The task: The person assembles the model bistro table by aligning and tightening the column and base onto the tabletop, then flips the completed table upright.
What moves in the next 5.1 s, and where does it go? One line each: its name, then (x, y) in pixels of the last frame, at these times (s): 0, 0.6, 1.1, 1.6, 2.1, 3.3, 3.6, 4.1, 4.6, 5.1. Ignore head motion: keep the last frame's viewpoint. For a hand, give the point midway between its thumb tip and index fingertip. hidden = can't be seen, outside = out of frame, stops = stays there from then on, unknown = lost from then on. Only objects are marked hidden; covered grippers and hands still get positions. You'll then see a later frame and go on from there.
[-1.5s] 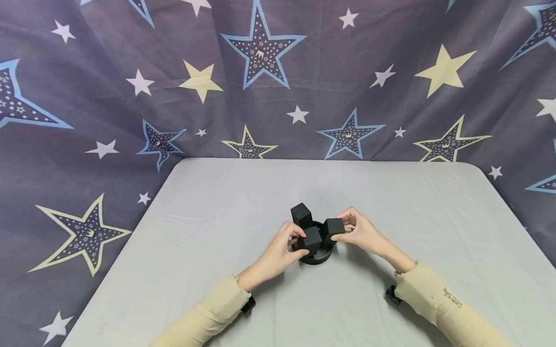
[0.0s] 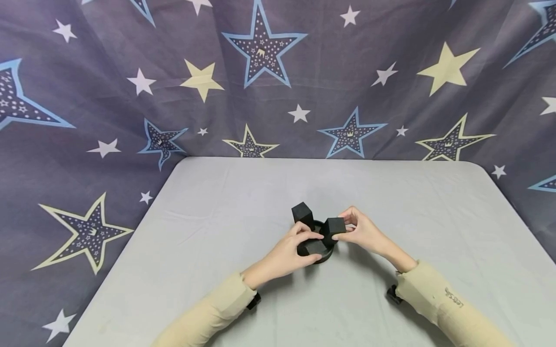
black block-shaped table leg: (313, 248) (307, 248) (305, 248) (303, 246) (304, 238) (310, 237) (314, 243) (315, 244) (314, 247) (305, 248)
left hand: (316, 246) (305, 245) (308, 250) (297, 242) (296, 237) (314, 240) (313, 241) (318, 242) (317, 246) (308, 248)

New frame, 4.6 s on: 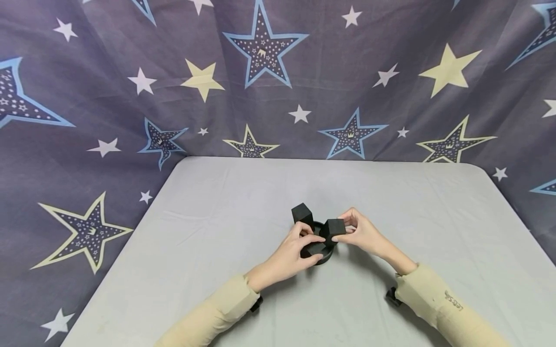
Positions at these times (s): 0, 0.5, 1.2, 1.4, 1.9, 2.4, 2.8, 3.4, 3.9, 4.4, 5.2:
black block-shaped table leg: (314, 249) (305, 250) (304, 248) (304, 248) (304, 248) (304, 248) (304, 246) (308, 240) (306, 233) (305, 223) (311, 214)
left hand: (317, 247) (308, 249) (307, 253) (306, 252) (305, 251) (306, 250) (298, 243) (302, 237) (301, 227) (301, 221) (298, 234)

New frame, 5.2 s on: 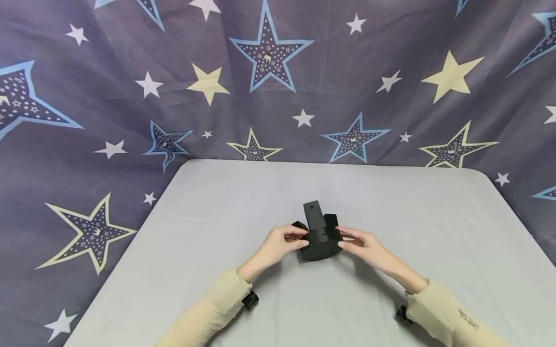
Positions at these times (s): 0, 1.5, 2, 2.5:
left hand: (302, 236) (298, 223) stops
right hand: (331, 235) (332, 223) stops

